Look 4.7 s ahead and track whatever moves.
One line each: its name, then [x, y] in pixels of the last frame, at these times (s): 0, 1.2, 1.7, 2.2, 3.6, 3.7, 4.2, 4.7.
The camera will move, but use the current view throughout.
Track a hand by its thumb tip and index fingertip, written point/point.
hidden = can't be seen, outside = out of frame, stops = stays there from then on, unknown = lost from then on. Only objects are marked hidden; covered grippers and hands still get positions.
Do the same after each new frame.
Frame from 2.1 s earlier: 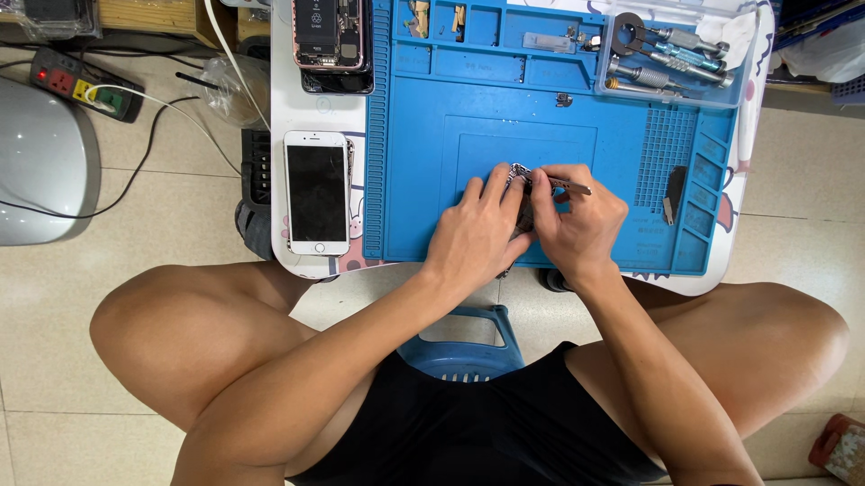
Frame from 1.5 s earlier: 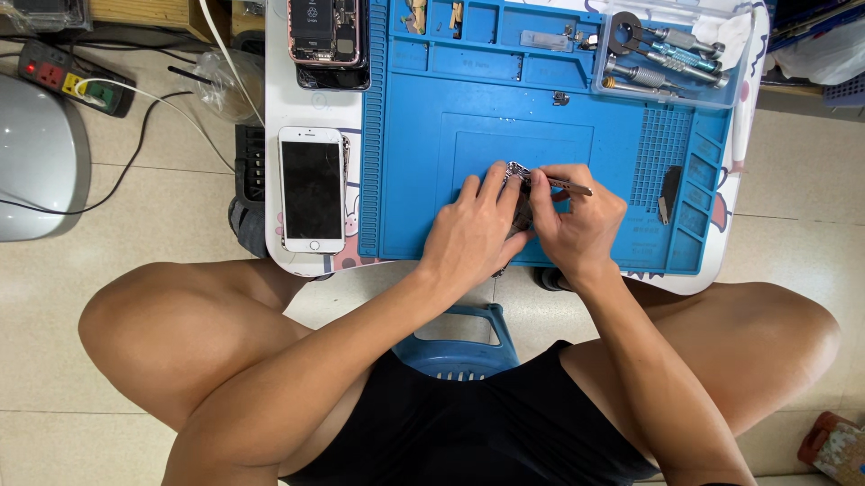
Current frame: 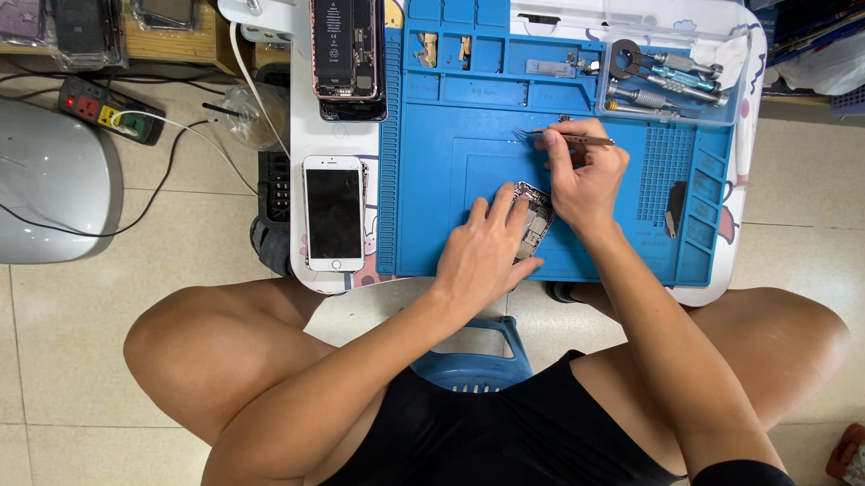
opened phone chassis with exposed logic board: [524, 224] [525, 222] [527, 222] [525, 224] [450, 153] [441, 149] [440, 156] [453, 164]
curved metal tweezers: [570, 138] [581, 143] [606, 180] [606, 178] [637, 170] [639, 170] [724, 163] outside
left hand: [538, 265]/[520, 202] [538, 260]/[520, 201] [540, 259]/[522, 200] [538, 257]/[518, 209] [445, 143]/[456, 128] [436, 137]/[440, 136] [434, 135]/[442, 111] [448, 144]/[452, 117]
right hand: [552, 128]/[552, 132] [565, 134]/[561, 137] [593, 169]/[589, 173] [593, 168]/[589, 171] [633, 160]/[621, 162] [637, 162]/[627, 159] [751, 157]/[714, 150] outside/[863, 158]

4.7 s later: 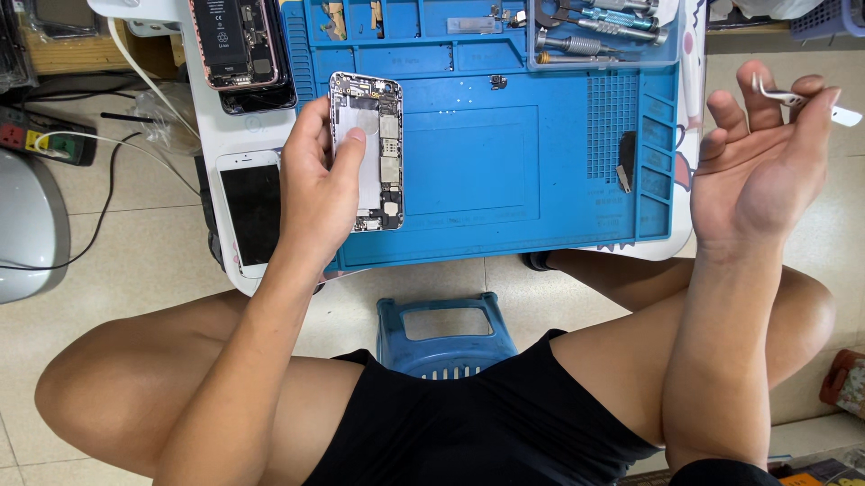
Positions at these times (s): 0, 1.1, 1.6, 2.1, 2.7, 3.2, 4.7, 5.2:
opened phone chassis with exposed logic board: [368, 151] [469, 216] stops
curved metal tweezers: [804, 104] [737, 120] [710, 125] [700, 128] [688, 129] [615, 133] [497, 183] [560, 140]
left hand: [357, 129]/[358, 99] [464, 211]/[465, 164] [465, 209]/[465, 165] [462, 208]/[463, 163] [461, 209]/[462, 162] [461, 208]/[462, 161] [460, 214]/[451, 161] [467, 209]/[455, 160]
right hand: [829, 96]/[797, 88] [773, 108]/[737, 99] [744, 112]/[710, 106] [729, 115]/[692, 110] [709, 118]/[674, 119] [602, 126]/[580, 118] [479, 177]/[472, 173] [552, 147]/[545, 127]

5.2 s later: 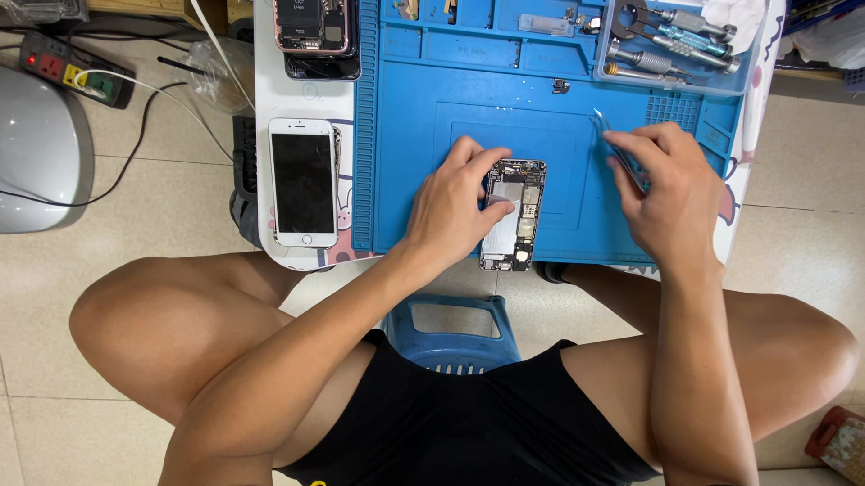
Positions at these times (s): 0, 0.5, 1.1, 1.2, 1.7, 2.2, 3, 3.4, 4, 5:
opened phone chassis with exposed logic board: [512, 215] [511, 214] [510, 213] [512, 212] [512, 199] [517, 197] stops
curved metal tweezers: [619, 151] [608, 167] stops
blue precision screwdriver: [693, 39] [693, 39] [693, 39] [694, 34] [691, 38] outside hidden hidden hidden hidden
left hand: [512, 206]/[509, 155] [512, 210]/[508, 151] [502, 269]/[529, 229] [508, 271]/[530, 229] [517, 261]/[533, 214] [514, 256]/[531, 217] [517, 195]/[515, 181] [494, 185]/[490, 172] [487, 142]/[451, 192] [436, 134]/[400, 181]
right hand: [612, 156]/[609, 135] [632, 147]/[630, 126] [690, 53]/[707, 29] [687, 54]/[705, 24] [685, 60]/[708, 32] outside outside/[850, 180] [821, 164]/[797, 169] [803, 179]/[779, 190] [781, 171]/[751, 171]

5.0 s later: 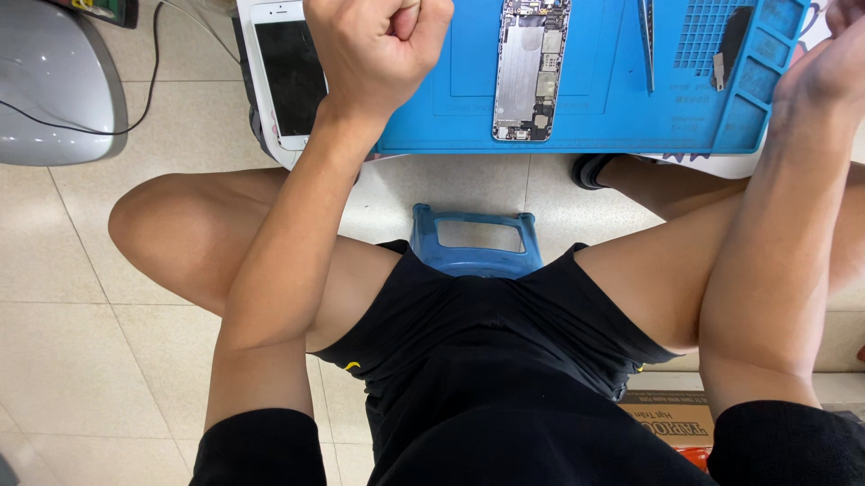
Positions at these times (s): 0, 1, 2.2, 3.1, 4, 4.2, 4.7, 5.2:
left hand: outside/[384, 46] [515, 103]/[488, 127] [496, 91]/[465, 122] outside outside outside outside outside
right hand: outside/[849, 11] outside outside outside outside outside outside outside

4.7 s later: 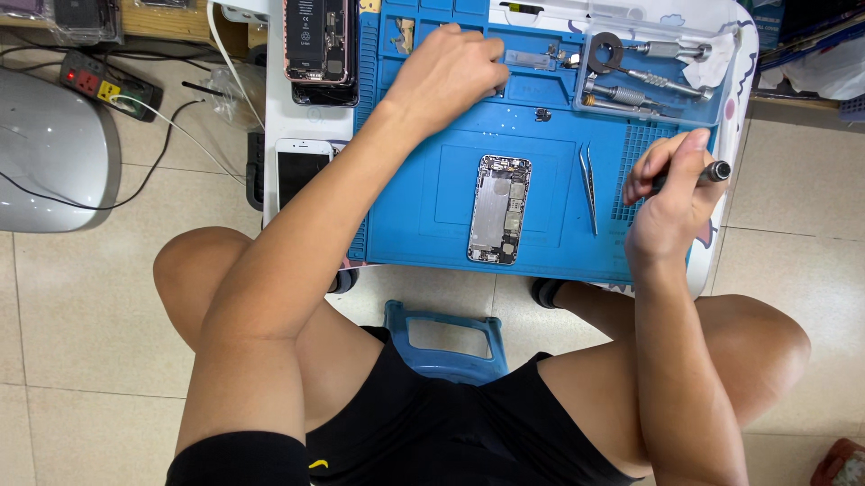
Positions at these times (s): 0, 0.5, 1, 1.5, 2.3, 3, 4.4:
curved metal tweezers: [589, 188] [589, 188] [589, 188] [589, 188] [589, 188] [589, 188] [591, 161]
blue precision screwdriver: [687, 178] [666, 174] [676, 177] [701, 170] [696, 174] [691, 172] hidden
tiny metal bracket: [501, 89] [501, 89] [501, 89] [500, 91] hidden hidden [452, 145]
left hand: [484, 78]/[487, 86] [482, 70]/[494, 77] [480, 73]/[483, 88] [471, 71]/[482, 84] [503, 107]/[486, 117] [485, 100]/[476, 115] [467, 165]/[457, 160]
right hand: [703, 134]/[648, 174] [675, 132]/[623, 172] [689, 133]/[635, 172] [732, 130]/[667, 159] [715, 133]/[652, 162] [711, 132]/[649, 160] [588, 169]/[601, 170]

